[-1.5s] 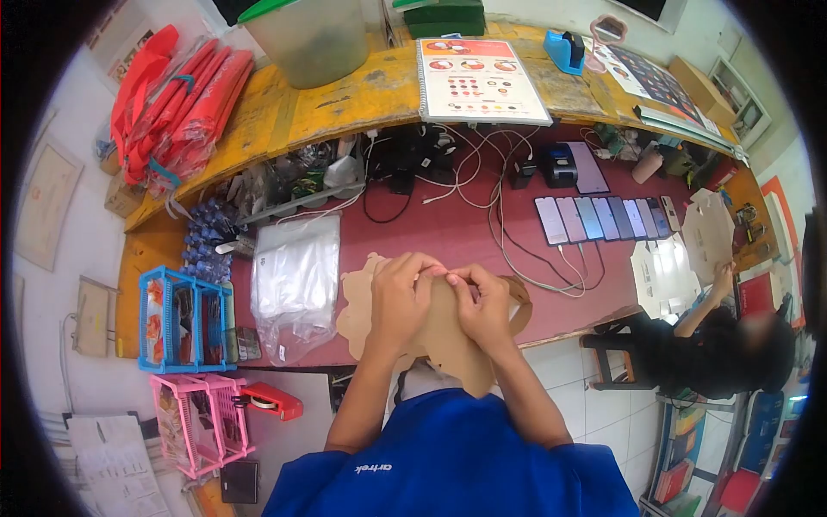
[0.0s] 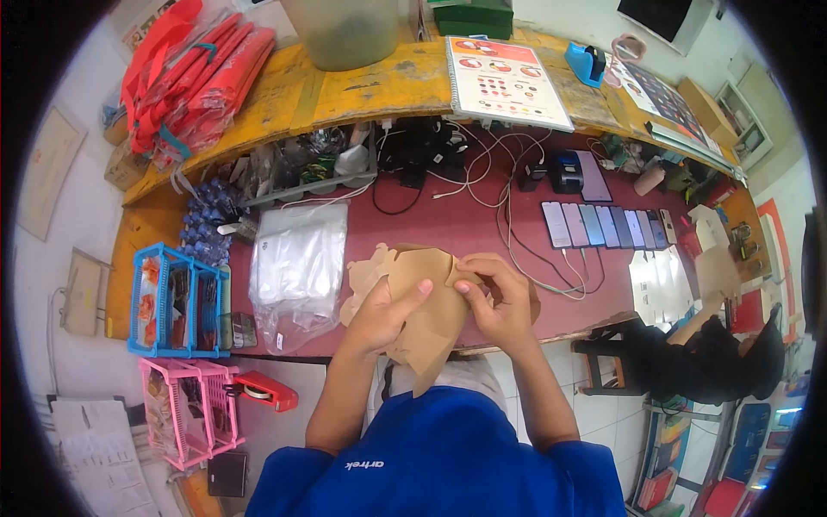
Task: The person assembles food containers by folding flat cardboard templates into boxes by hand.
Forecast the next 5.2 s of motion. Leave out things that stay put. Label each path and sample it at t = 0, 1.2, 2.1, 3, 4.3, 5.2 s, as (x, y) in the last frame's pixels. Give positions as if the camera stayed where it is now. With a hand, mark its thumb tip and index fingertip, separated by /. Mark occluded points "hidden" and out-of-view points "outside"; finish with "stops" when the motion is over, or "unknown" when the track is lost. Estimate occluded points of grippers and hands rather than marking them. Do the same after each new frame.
brown cardboard food box template: (426, 308) (387, 325) (414, 301) (444, 273) (462, 269) (452, 275)
left hand: (425, 279)/(434, 263) (384, 309)/(400, 290) (412, 283)/(423, 268) (443, 297)/(440, 290) (451, 260)/(451, 239) (436, 253)/(441, 229)
right hand: (457, 284)/(460, 266) (425, 313)/(409, 299) (449, 280)/(450, 271) (469, 291)/(474, 268) (460, 275)/(476, 233) (461, 264)/(464, 247)

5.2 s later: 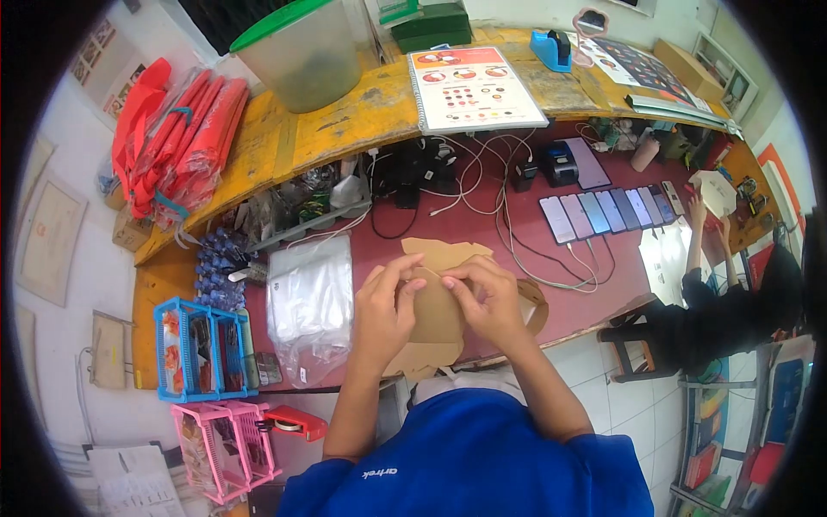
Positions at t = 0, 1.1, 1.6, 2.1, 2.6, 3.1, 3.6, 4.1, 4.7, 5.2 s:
brown cardboard food box template: (437, 300) (441, 321) (435, 267) (428, 263) (432, 253) (430, 254) (426, 248) (432, 246) (479, 254) (482, 254)
left hand: (418, 281)/(418, 257) (436, 272)/(434, 266) (402, 298)/(423, 288) (423, 287)/(426, 263) (435, 288)/(433, 260) (435, 287)/(433, 261) (440, 290)/(441, 267) (454, 292)/(461, 274) (480, 287)/(484, 270) (476, 282)/(463, 248)
right hand: (444, 287)/(445, 270) (452, 282)/(456, 278) (472, 297)/(467, 297) (460, 320)/(467, 309) (471, 300)/(475, 297) (476, 297)/(480, 294) (473, 297)/(478, 292) (481, 293)/(483, 287) (508, 297)/(514, 296) (520, 292)/(526, 286)

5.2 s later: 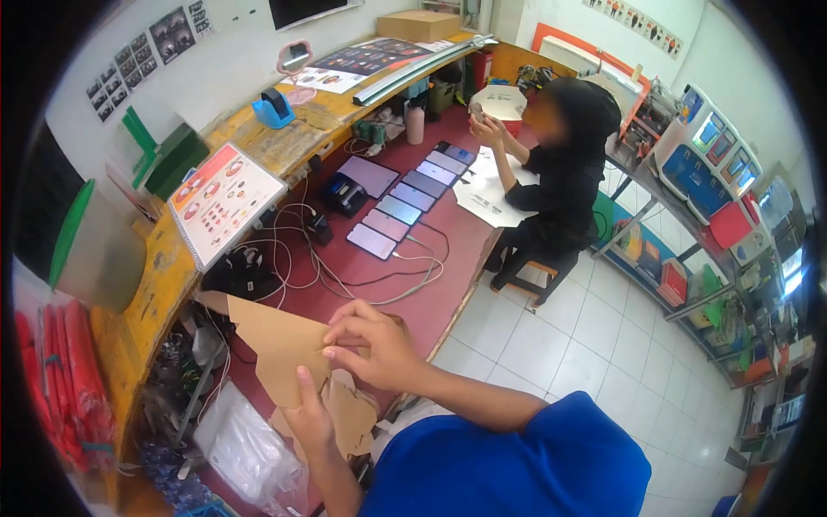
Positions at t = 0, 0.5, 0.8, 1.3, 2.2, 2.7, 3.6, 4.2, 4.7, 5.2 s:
brown cardboard food box template: (284, 346) (276, 335) (278, 338) (276, 342) (296, 373) (288, 373) (307, 402) (299, 386) (315, 400) (311, 396)
left hand: (300, 368)/(277, 348) (299, 366)/(294, 350) (298, 361)/(293, 343) (304, 368)/(304, 353) (321, 401)/(309, 382) (302, 424)/(282, 393) (290, 386)/(274, 373) (286, 379)/(272, 362) (295, 374)/(290, 374) (291, 368)/(289, 368)
right hand: (328, 355)/(331, 346) (320, 343)/(322, 335) (321, 344)/(322, 337) (322, 346)/(322, 341) (312, 368)/(301, 330) (317, 360)/(313, 355) (303, 391)/(286, 358) (302, 383)/(299, 368) (305, 375)/(304, 368) (301, 369)/(299, 364)

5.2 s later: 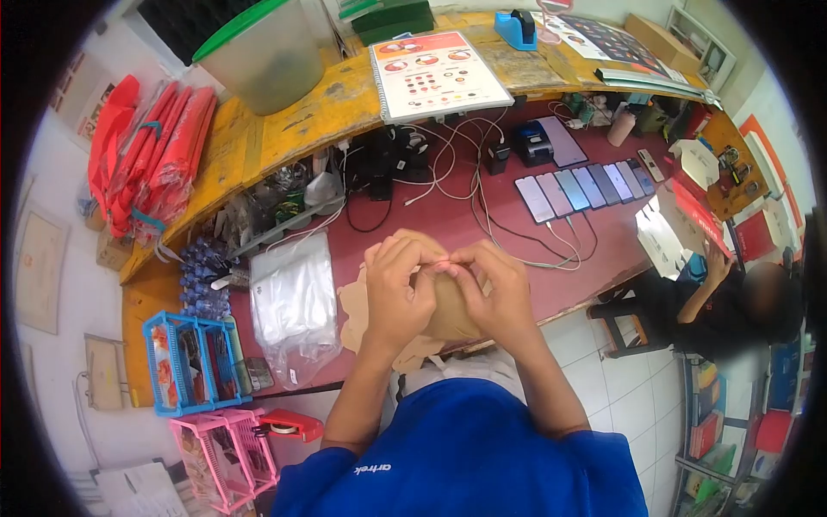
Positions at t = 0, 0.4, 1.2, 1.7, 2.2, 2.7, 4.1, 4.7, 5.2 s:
brown cardboard food box template: (443, 300) (434, 291) (414, 308) (416, 303) (413, 297) (427, 290) (480, 295) (459, 307) (450, 312)
left hand: (443, 261)/(440, 260) (433, 261)/(430, 250) (409, 296)/(423, 278) (412, 295)/(426, 272) (411, 289)/(425, 272) (423, 286)/(436, 273) (479, 287)/(486, 275) (442, 339)/(437, 328) (448, 337)/(454, 275)
right hand: (454, 269)/(456, 263) (454, 262)/(456, 254) (466, 289)/(434, 277) (466, 291)/(433, 273) (463, 285)/(428, 274) (454, 265)/(449, 253) (501, 283)/(507, 276) (521, 282)/(522, 238) (478, 319)/(481, 295)

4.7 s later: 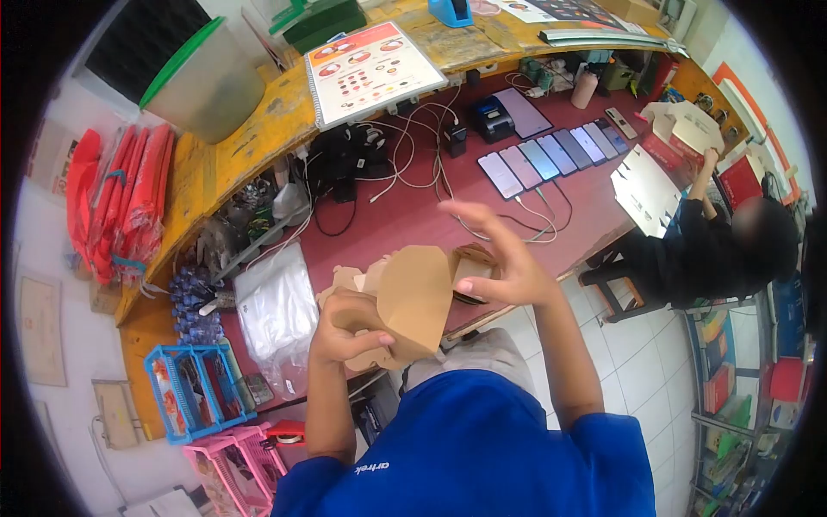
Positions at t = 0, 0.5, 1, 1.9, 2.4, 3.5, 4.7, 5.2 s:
brown cardboard food box template: (407, 304) (389, 312) (398, 273) (380, 262) (369, 248) (449, 317) (474, 331) (438, 318)
left hand: (394, 338)/(387, 327) (387, 339)/(386, 276) (379, 307)/(380, 304) (380, 308)/(391, 303) (376, 291)/(388, 280) (432, 288)/(429, 284) (433, 314)/(425, 298) (419, 325)/(432, 310)
right hand: (458, 272)/(455, 226) (421, 315)/(421, 291) (413, 308)/(408, 240) (413, 305)/(405, 257) (412, 286)/(413, 257) (448, 283)/(447, 274) (498, 313)/(498, 311) (478, 352)/(475, 355)

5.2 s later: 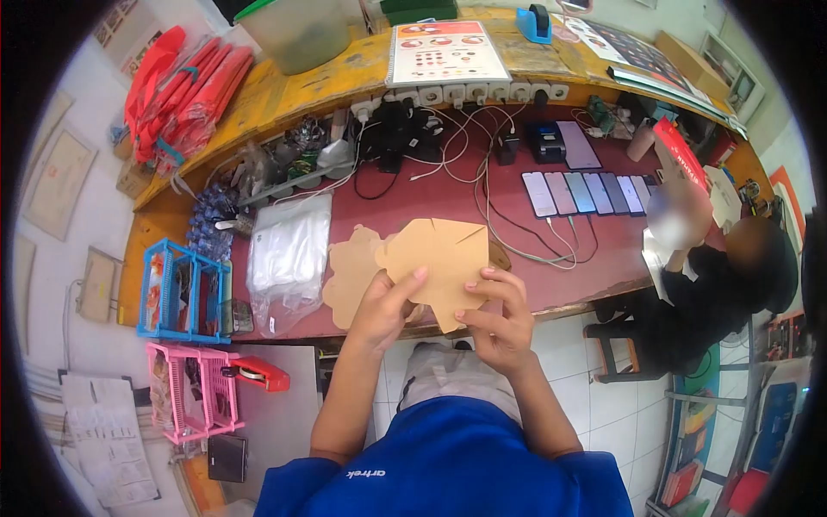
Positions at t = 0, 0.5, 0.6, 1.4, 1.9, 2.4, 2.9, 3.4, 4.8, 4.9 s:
brown cardboard food box template: (437, 269) (441, 256) (443, 251) (438, 231) (434, 230) (436, 228) (432, 224) (434, 233) (470, 273) (465, 282)
left hand: (417, 268)/(434, 264) (435, 280)/(443, 254) (435, 276)/(443, 248) (437, 268)/(443, 245) (436, 261)/(438, 240) (450, 266)/(454, 244) (431, 250)/(440, 232) (436, 252)/(441, 231) (443, 336)/(431, 223) (443, 335)/(435, 244)
right hand: (464, 317)/(460, 315) (476, 303)/(482, 301) (480, 293)/(484, 293) (477, 269)/(479, 267) (475, 258)/(480, 246) (474, 253)/(478, 243) (467, 247)/(474, 234) (464, 253)/(472, 230) (473, 331)/(513, 225) (470, 342)/(500, 244)

